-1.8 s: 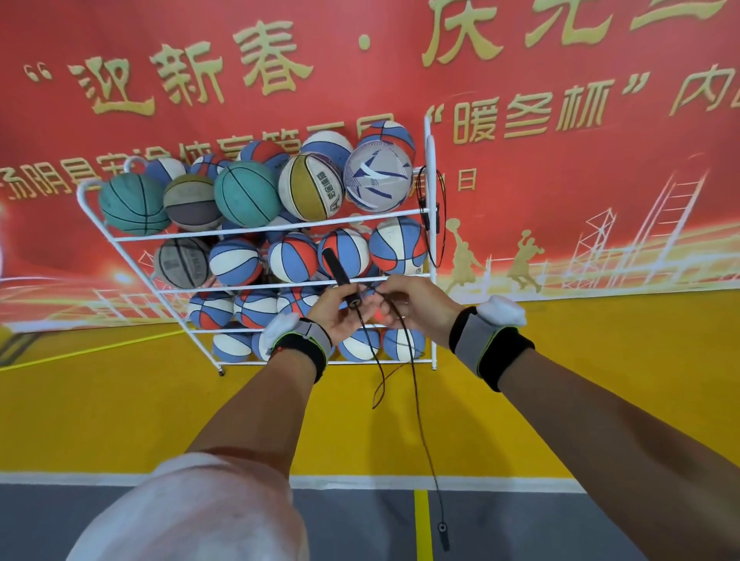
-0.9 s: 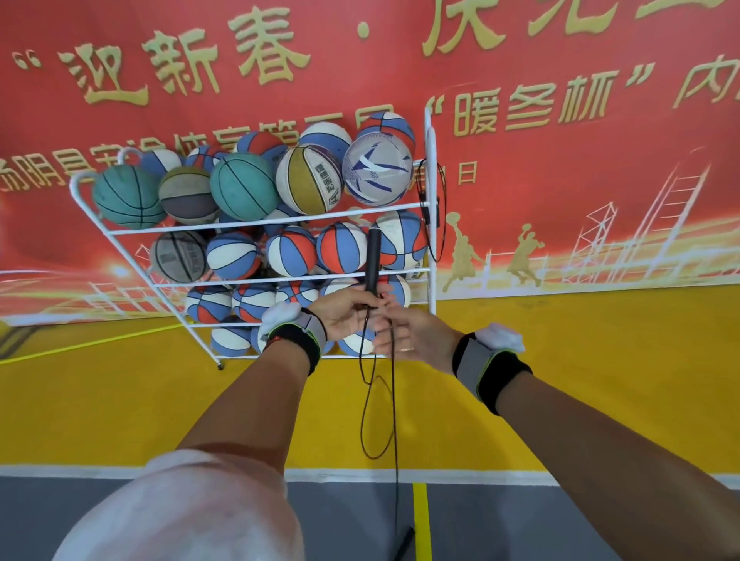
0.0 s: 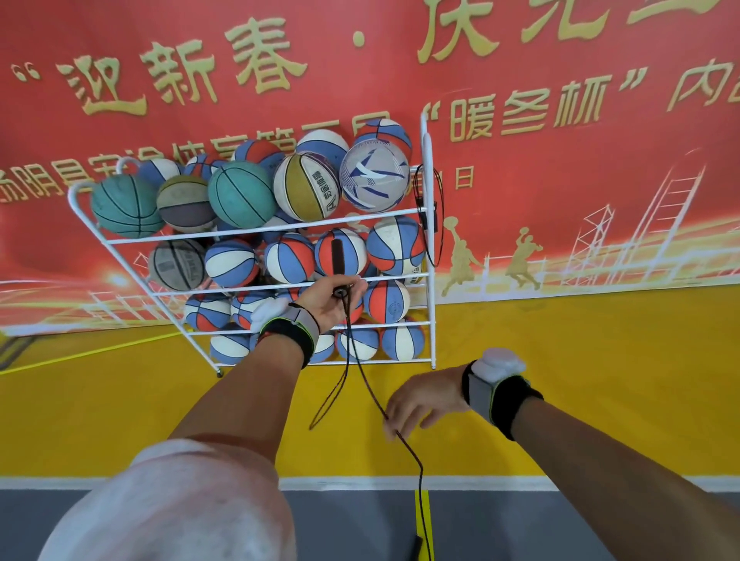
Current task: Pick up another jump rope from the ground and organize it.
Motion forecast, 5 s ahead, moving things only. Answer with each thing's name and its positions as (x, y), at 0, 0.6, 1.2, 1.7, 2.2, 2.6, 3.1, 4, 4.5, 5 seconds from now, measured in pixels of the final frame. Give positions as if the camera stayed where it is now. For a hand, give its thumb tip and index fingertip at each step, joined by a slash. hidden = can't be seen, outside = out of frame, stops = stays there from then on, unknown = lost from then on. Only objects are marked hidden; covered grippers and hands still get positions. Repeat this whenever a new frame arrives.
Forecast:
black jump rope: (364, 382) (387, 380) (369, 368) (380, 372) (376, 374) (399, 386) (376, 381) (403, 374) (370, 312) (329, 310)
left hand: (358, 281)/(364, 283) (366, 274)/(371, 276) (355, 306)/(347, 308) (332, 293)/(338, 288) (353, 295)/(368, 297) (347, 296)/(363, 296) (330, 293)/(324, 299) (369, 278)/(350, 291) (289, 182)/(271, 196) (249, 178)/(252, 182)
right hand: (391, 430)/(387, 440) (357, 342)/(359, 339) (391, 323)/(396, 328) (401, 330)/(395, 339) (396, 322)/(389, 330) (385, 322)/(382, 321) (381, 321)/(378, 324) (413, 336)/(421, 323) (421, 401)/(421, 413) (388, 388)/(394, 376)

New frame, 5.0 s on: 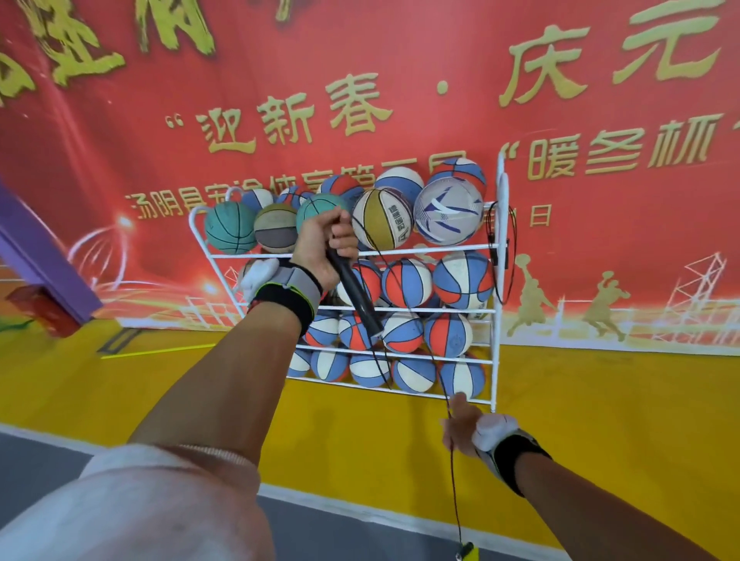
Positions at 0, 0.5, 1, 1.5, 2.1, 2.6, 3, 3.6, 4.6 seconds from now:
black jump rope: (399, 335) (394, 381) (420, 384) (399, 356) (427, 402) (404, 378) (410, 387) (390, 378) (386, 395)
left hand: (344, 214)/(348, 218) (379, 290)/(387, 309) (401, 306)/(409, 324) (375, 298)/(378, 317) (422, 320)/(426, 338) (387, 287)/(396, 305) (389, 314)/(399, 327) (387, 311)/(397, 328) (390, 321)/(368, 331)
right hand: (448, 420)/(454, 410) (394, 355)/(390, 369) (414, 394)/(424, 395) (442, 367)/(440, 371) (429, 353)/(435, 340) (460, 384)/(457, 388) (432, 324)/(424, 316) (445, 335)/(411, 317) (447, 387)/(450, 395)

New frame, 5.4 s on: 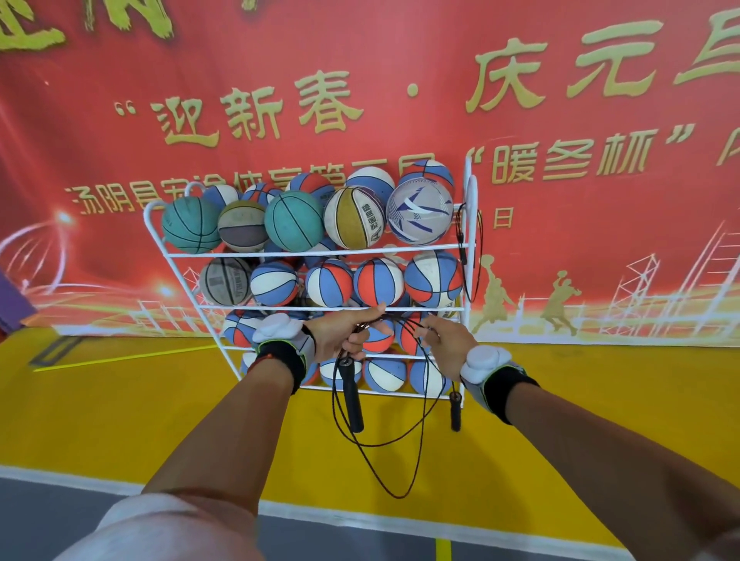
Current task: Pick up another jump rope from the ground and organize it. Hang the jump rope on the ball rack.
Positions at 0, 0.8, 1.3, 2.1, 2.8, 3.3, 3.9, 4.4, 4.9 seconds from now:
black jump rope: (387, 399) (367, 382) (367, 370) (395, 329) (467, 309) (461, 247) (478, 229) (473, 242) (471, 245)
left hand: (384, 304)/(387, 335) (360, 307)/(351, 324) (371, 293)/(348, 309) (402, 240)/(396, 262) (465, 245)/(457, 256) (466, 198)/(455, 204) (462, 176)/(469, 179) (465, 193)/(466, 200) (470, 198)/(473, 198)
right hand: (424, 331)/(420, 332) (439, 342)/(438, 353) (417, 347)/(423, 351) (412, 289)/(416, 293) (465, 253)/(465, 258) (482, 214)/(486, 219) (490, 187)/(493, 192) (477, 191)/(475, 196) (485, 205)/(482, 206)

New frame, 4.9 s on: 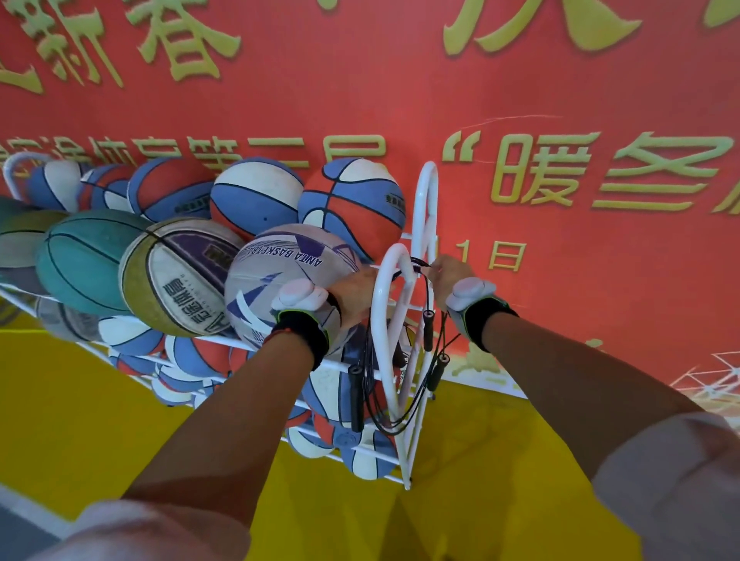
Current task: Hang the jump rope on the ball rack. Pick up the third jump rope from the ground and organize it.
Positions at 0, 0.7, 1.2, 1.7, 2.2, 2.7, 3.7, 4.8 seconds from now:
left hand: (392, 287)/(399, 285) (370, 221)/(388, 256) (417, 252)/(417, 238) (525, 448)/(541, 448) outside unknown
right hand: (439, 281)/(436, 281) (443, 295)/(444, 302) (446, 336)/(441, 338) outside/(591, 557) unknown

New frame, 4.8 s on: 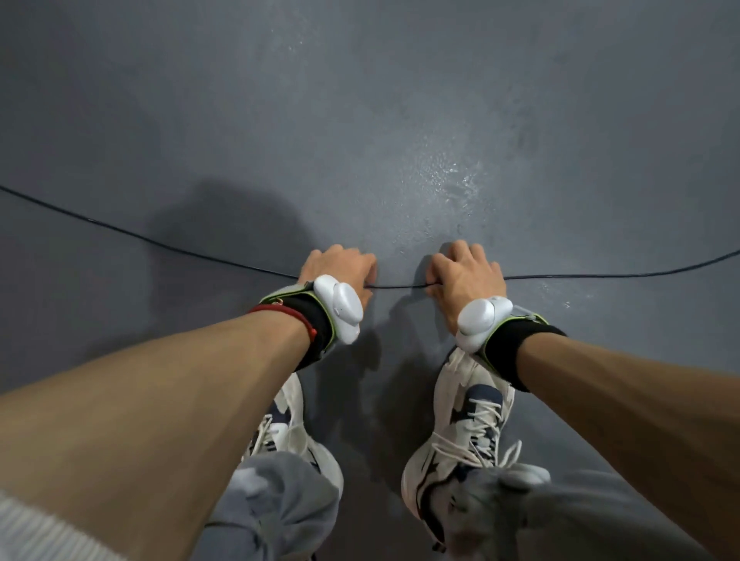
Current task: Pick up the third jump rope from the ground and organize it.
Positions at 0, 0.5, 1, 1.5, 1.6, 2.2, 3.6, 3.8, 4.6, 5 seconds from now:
black jump rope: (399, 286) (400, 324) hidden hidden hidden hidden hidden hidden hidden hidden
left hand: (364, 284)/(369, 274) (308, 469)/(351, 454) unknown
right hand: (430, 284)/(435, 277) (471, 521)/(469, 475) unknown

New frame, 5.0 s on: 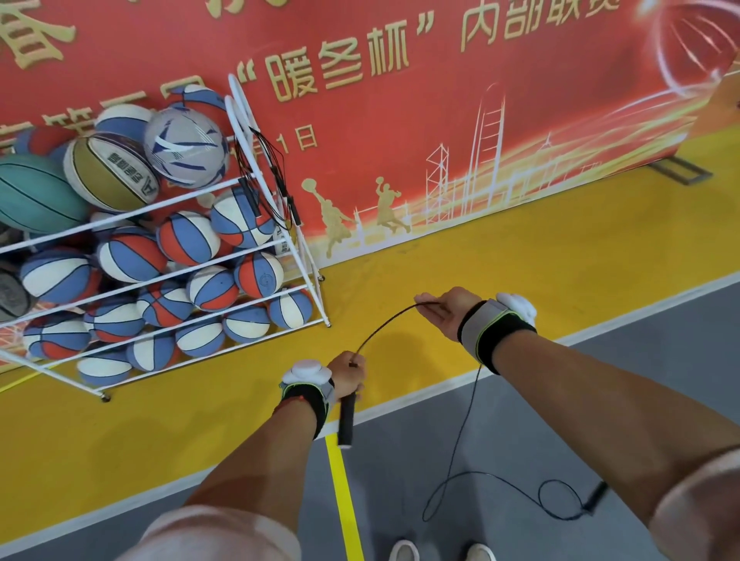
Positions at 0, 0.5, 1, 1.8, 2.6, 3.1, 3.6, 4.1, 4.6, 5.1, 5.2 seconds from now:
black jump rope: (462, 399) (448, 381) (393, 339) (358, 332) (364, 328) (357, 359) (321, 323) (326, 342) (344, 309) (331, 311) (329, 311)
left hand: (366, 371)/(367, 369) (343, 256)/(351, 276) (262, 164)/(274, 171) (359, 293)/(368, 303) (277, 247)/(281, 248) (328, 278)/(332, 292) (288, 246)/(284, 247) (272, 268)/(289, 269) (322, 250)/(324, 258) (312, 201)/(306, 216) (303, 197)/(300, 213)
right hand: (440, 305)/(436, 300) (434, 328)/(425, 342) (409, 384)/(423, 396) (378, 235)/(362, 251) (372, 342)/(370, 348) (328, 283)/(333, 288) (357, 357)/(356, 362) (351, 273)/(342, 273) (335, 232)/(323, 232) (348, 241)/(347, 240) (352, 251)/(353, 261)

